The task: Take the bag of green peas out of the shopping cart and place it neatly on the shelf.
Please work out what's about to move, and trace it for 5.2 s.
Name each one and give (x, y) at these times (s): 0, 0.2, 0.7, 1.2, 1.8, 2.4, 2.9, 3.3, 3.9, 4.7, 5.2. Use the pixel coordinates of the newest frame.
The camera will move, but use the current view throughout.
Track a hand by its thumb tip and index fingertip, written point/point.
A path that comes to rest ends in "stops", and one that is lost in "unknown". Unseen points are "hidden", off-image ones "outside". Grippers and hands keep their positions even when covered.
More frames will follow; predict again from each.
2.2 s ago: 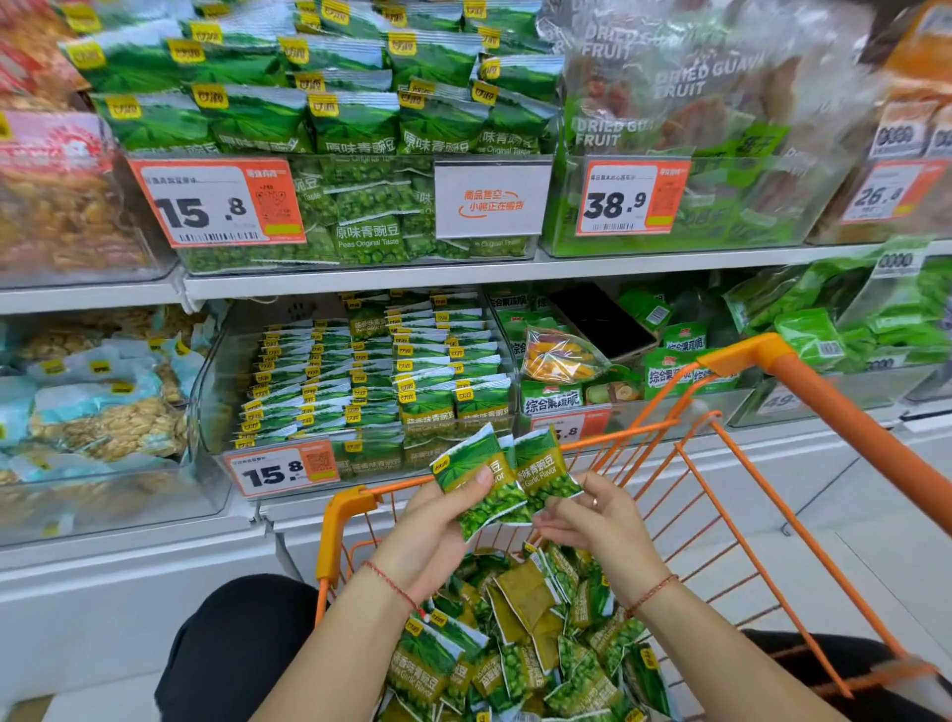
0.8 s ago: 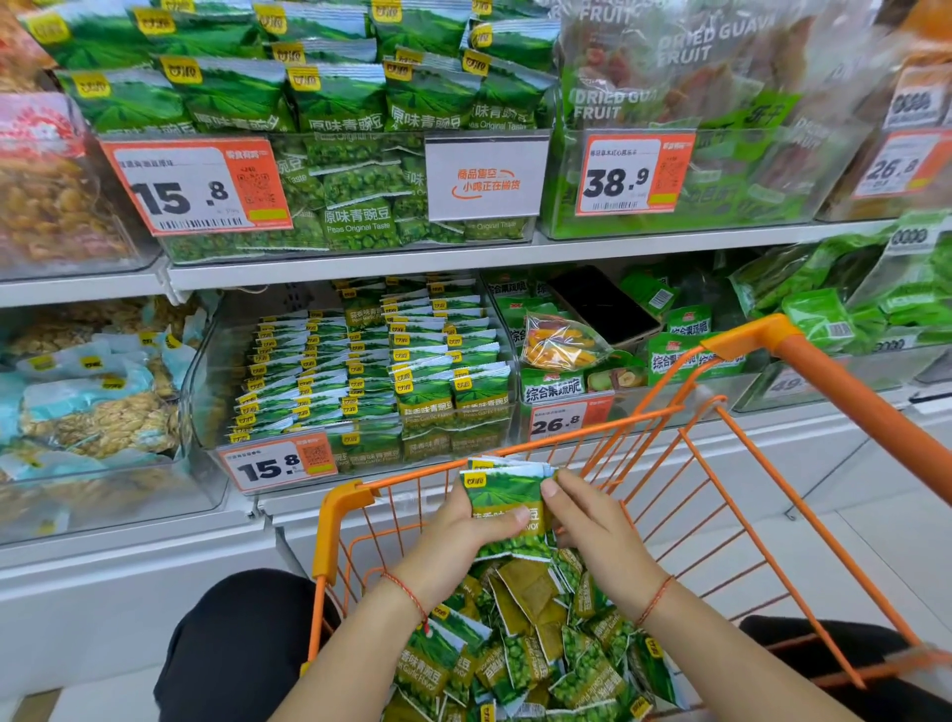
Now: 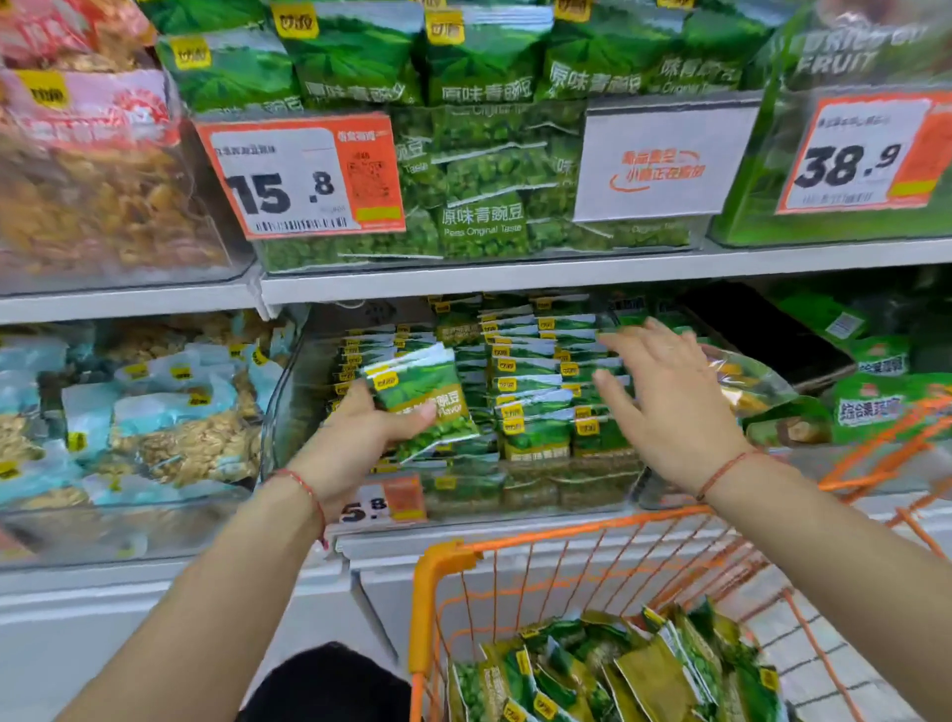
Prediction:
bunch of green pea packets: (422, 399) (433, 344) (456, 335) (460, 346) stops
bunch of green pea packets: hidden hidden hidden hidden hidden hidden (557, 700) (633, 656) (652, 668) (658, 674) (662, 673)
left hand: (447, 411)/(419, 383) (456, 351)/(417, 335) (465, 342)/(418, 296) (460, 346)/(461, 293) (517, 418)/(537, 377) outside/(603, 675) (597, 714)/(577, 666) (639, 651)/(630, 583) (669, 659)/(669, 626) (659, 645)/(663, 607) (667, 653)/(646, 619)
right hand: (595, 368)/(598, 340) (584, 355)/(591, 335) (584, 357)/(584, 340) (585, 357)/(584, 352) (659, 422)/(637, 376) outside/(616, 625) (652, 716)/(619, 654) (710, 645)/(684, 588) (713, 713)/(672, 603) (721, 589)/(670, 593) (689, 648)/(673, 575)

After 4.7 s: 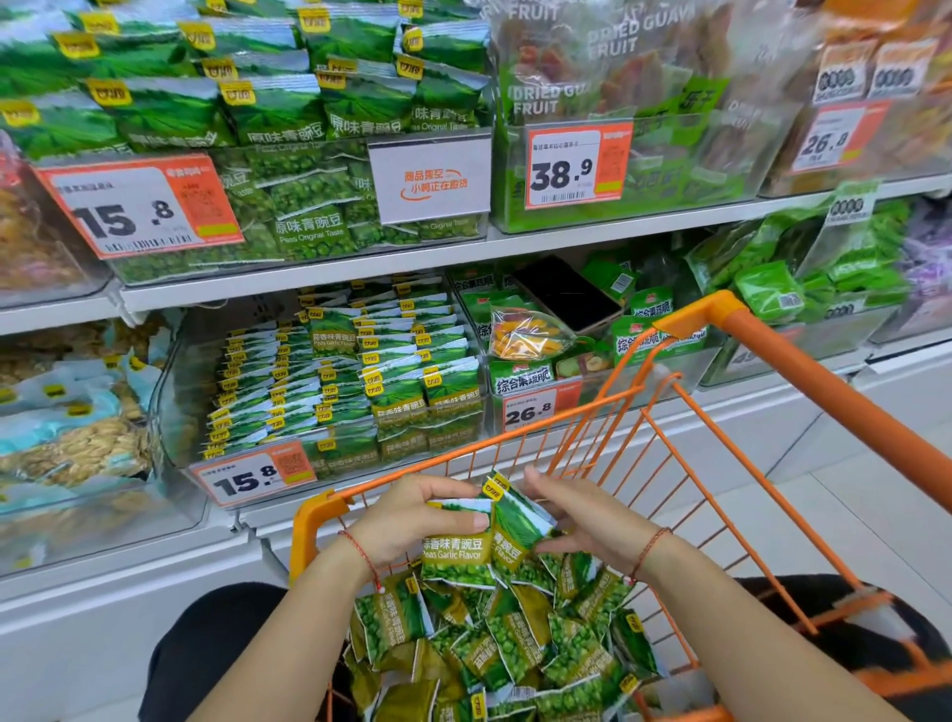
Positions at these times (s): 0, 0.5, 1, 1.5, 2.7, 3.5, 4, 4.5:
bunch of green pea packets: (483, 540) (493, 543) (490, 555) (505, 541) (309, 360) (342, 364) stops
left hand: (486, 523)/(488, 498) (492, 528)/(478, 509) (500, 525)/(497, 486) (522, 509)/(526, 466) (316, 332)/(275, 339) (354, 362)/(335, 314) (359, 356)/(316, 314) (353, 390)/(336, 310)
right hand: (516, 473)/(494, 487) (508, 521)/(506, 479) (511, 486)/(490, 499) (492, 544)/(487, 495) (409, 328)/(436, 293) (428, 327)/(437, 321) (429, 327)/(439, 325) (433, 328)/(441, 328)

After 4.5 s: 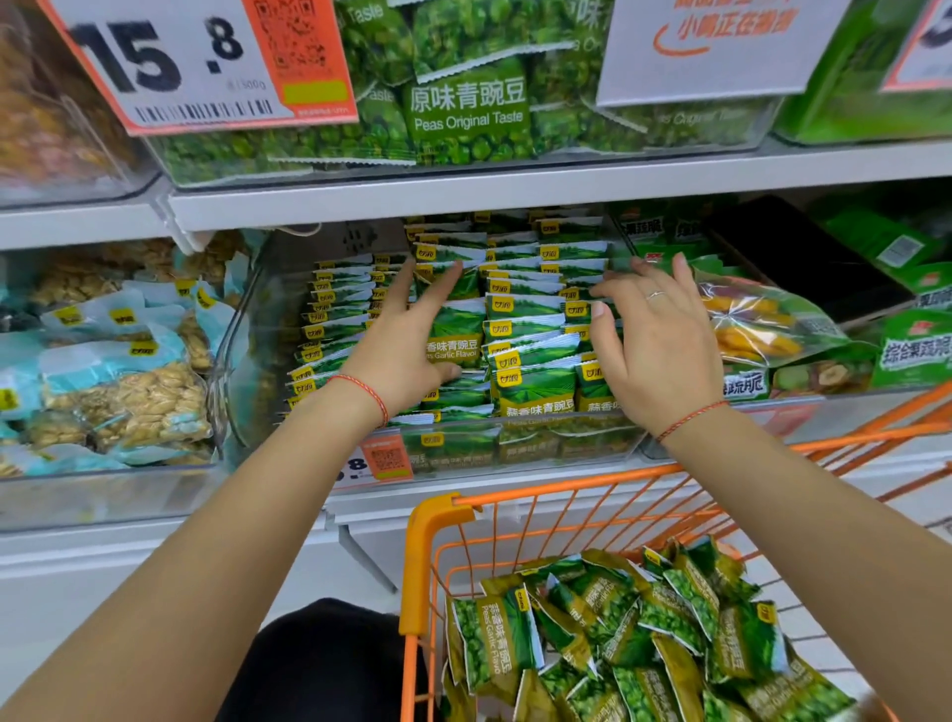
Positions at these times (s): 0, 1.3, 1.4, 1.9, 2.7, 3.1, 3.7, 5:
bunch of green pea packets: hidden hidden hidden hidden (732, 534) (713, 554) (713, 573) (701, 582)
left hand: (468, 364)/(457, 252) (646, 531)/(658, 508) (607, 607)/(609, 578) (559, 625)/(589, 588) (735, 538)/(721, 514) (701, 526)/(686, 508) (694, 551)/(666, 504) (708, 582)/(659, 508)
right hand: (602, 297)/(602, 293) (671, 469)/(640, 454) (687, 535)/(668, 529) outside/(646, 652) (785, 538)/(794, 585) (744, 555)/(728, 559) (767, 563)/(744, 522) (757, 583)/(703, 518)

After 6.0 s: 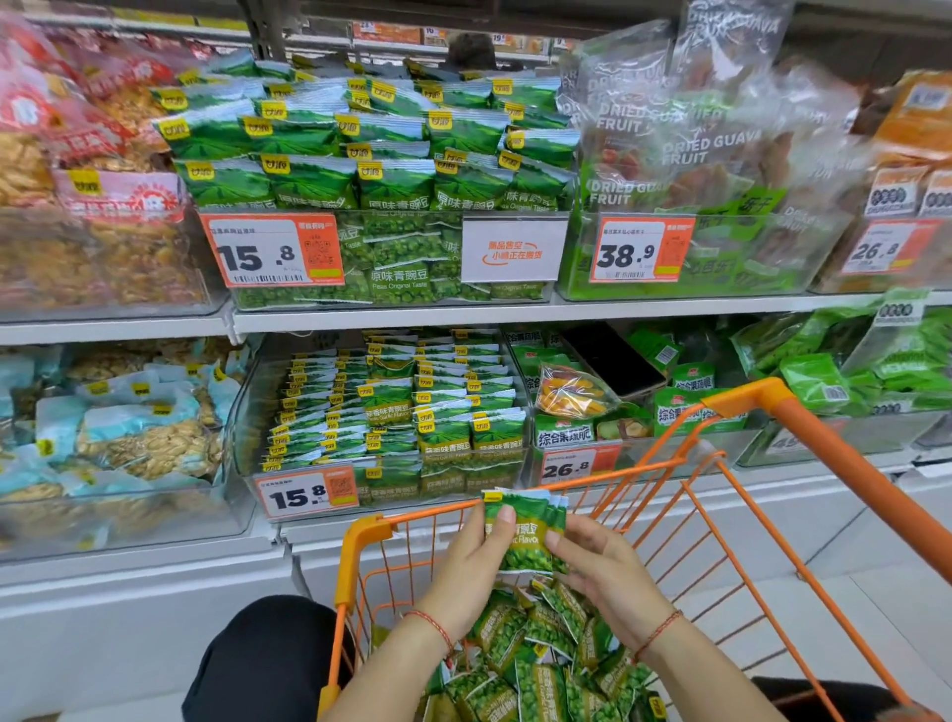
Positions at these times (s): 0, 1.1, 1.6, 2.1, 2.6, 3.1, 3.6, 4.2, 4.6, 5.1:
bunch of green pea packets: (525, 530) (386, 410) (394, 421) stops
bunch of green pea packets: hidden hidden hidden hidden hidden hidden (550, 547) (581, 559) (571, 568) (567, 560)
left hand: (512, 502)/(483, 484) (391, 416)/(363, 375) (395, 429)/(384, 366) (406, 429)/(366, 365) (470, 531)/(477, 513) (444, 585)/(453, 583) (531, 516)/(532, 527) (467, 562)/(471, 579) (423, 632)/(425, 631) (496, 546)/(499, 545)
right hand: (531, 532)/(532, 524) (468, 385)/(481, 353) (461, 396)/(481, 355) (462, 396)/(475, 360) (525, 536)/(528, 543) (516, 579)/(511, 560) (565, 530)/(576, 535) (559, 562)/(603, 533) (552, 576)/(590, 541) (561, 558)/(594, 527)

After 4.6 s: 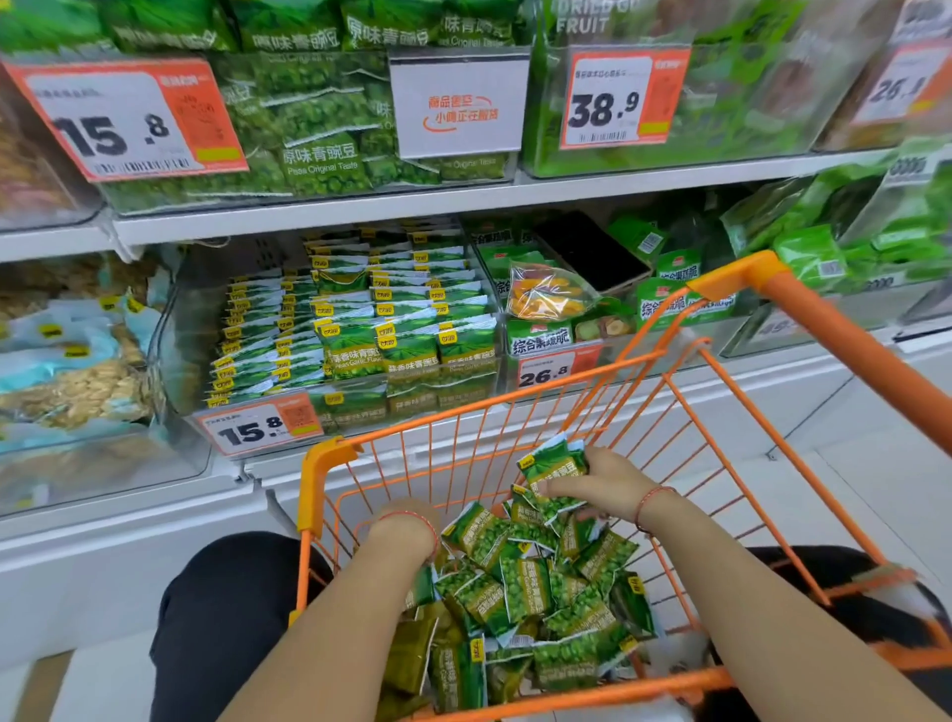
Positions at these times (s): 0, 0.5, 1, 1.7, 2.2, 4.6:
bunch of green pea packets: (553, 475) (550, 467) (530, 476) (512, 473) (516, 484) (284, 250)
single green pea packet: hidden (488, 511) (514, 484) (410, 383) (349, 359) (353, 363)
left hand: (408, 549)/(411, 547) (475, 461)/(478, 460) (477, 449)/(483, 459) (364, 344)/(364, 351) (346, 355)/(337, 328) (275, 266)/(279, 270)
right hand: (534, 484)/(573, 447) (543, 466)/(576, 432) (539, 484)/(545, 452) (514, 484)/(528, 446) (512, 488)/(539, 450) (440, 271)/(450, 270)

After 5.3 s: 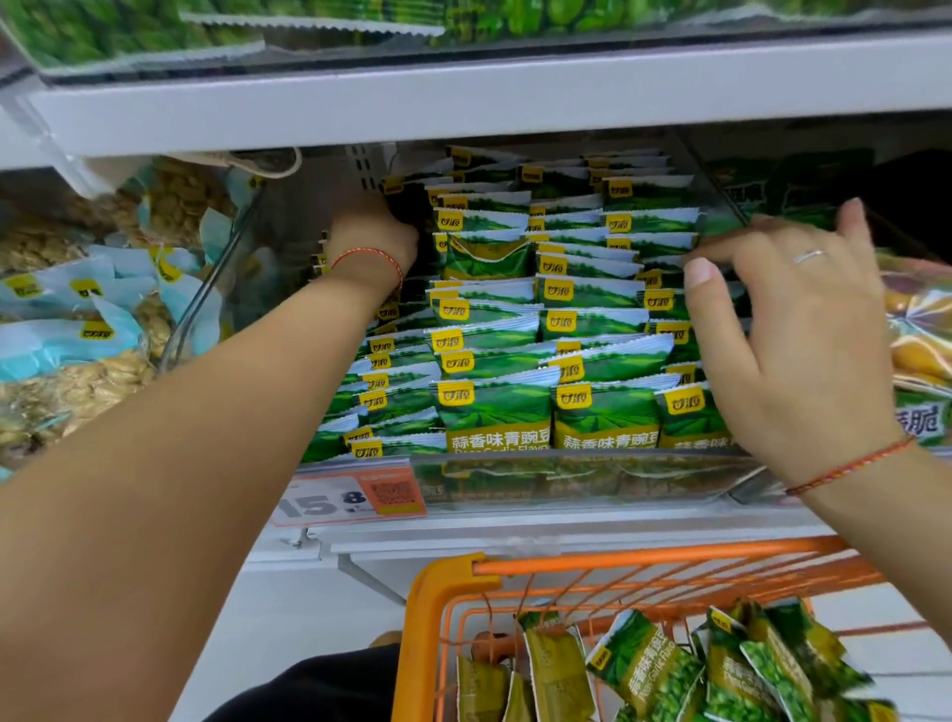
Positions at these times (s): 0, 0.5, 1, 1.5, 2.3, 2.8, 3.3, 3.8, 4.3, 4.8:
bunch of green pea packets: hidden hidden hidden outside outside outside outside outside (802, 721) outside
left hand: (387, 225)/(382, 228) (388, 247)/(397, 234) outside outside (753, 717)/(767, 678) (763, 631)/(772, 635) outside/(648, 529) (946, 718)/(761, 596) outside/(773, 597) outside/(870, 610)
right hand: (704, 258)/(702, 267) (854, 271)/(752, 282) (821, 669)/(819, 624) outside/(798, 720) outside outside outside outside outside outside/(849, 719)

